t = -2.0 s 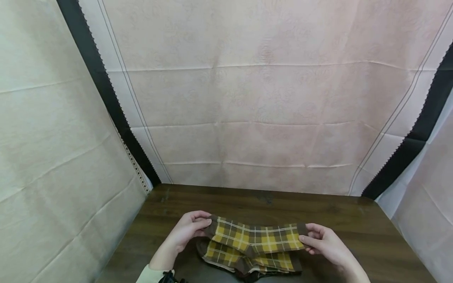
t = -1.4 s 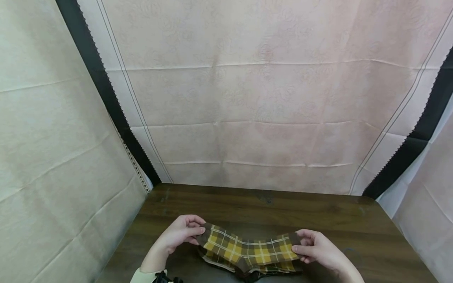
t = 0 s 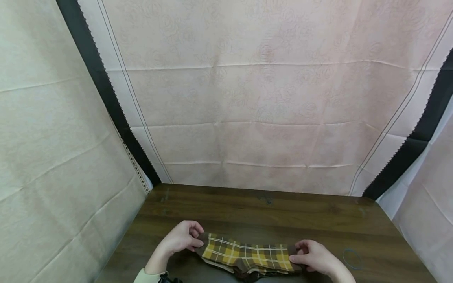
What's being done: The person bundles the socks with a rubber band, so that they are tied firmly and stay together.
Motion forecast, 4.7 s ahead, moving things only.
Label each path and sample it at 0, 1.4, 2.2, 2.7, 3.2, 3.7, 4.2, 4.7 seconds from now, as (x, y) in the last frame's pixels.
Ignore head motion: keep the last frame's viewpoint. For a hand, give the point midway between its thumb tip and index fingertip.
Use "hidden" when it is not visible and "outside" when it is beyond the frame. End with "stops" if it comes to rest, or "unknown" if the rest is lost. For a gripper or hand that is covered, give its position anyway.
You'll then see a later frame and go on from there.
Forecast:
blue rubber band: (353, 259) (353, 259) (353, 259) (353, 259) (350, 259) (347, 259) (323, 253) (309, 259)
left hand: (201, 240) (284, 265) (279, 256) (279, 254) (278, 253) (279, 254) (278, 250) (277, 249)
right hand: (292, 251) (289, 238) (297, 237) (339, 258) unknown

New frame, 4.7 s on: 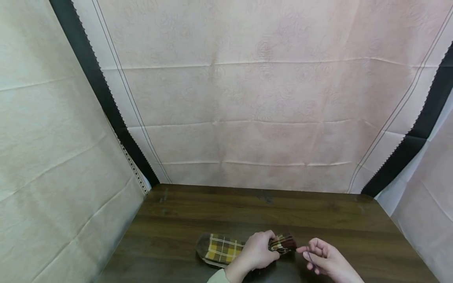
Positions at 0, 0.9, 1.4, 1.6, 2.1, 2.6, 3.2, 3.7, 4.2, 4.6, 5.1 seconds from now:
blue rubber band: (310, 258) (286, 246) (278, 253) (277, 255) (275, 239) (271, 249) (271, 241) (275, 238) (275, 233) (278, 232) (286, 244)
left hand: (277, 249) (278, 255) (275, 253) (275, 252) (264, 227) (266, 233) (261, 230) (250, 221) (247, 216) (262, 228) (272, 251)
right hand: (306, 252) (281, 241) (272, 247) (271, 248) (275, 238) (268, 250) (271, 253) (283, 253) (281, 226) (283, 224) (278, 239)

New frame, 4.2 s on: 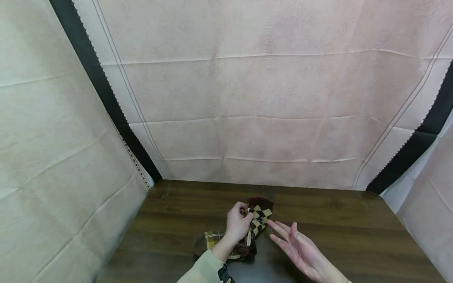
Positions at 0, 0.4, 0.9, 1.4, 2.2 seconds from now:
blue rubber band: (277, 230) (280, 229) (288, 240) (282, 246) (279, 246)
left hand: (250, 212) (265, 225) (275, 248) (263, 251) (263, 251)
right hand: (284, 222) (286, 220) (280, 236) (280, 238) (279, 245)

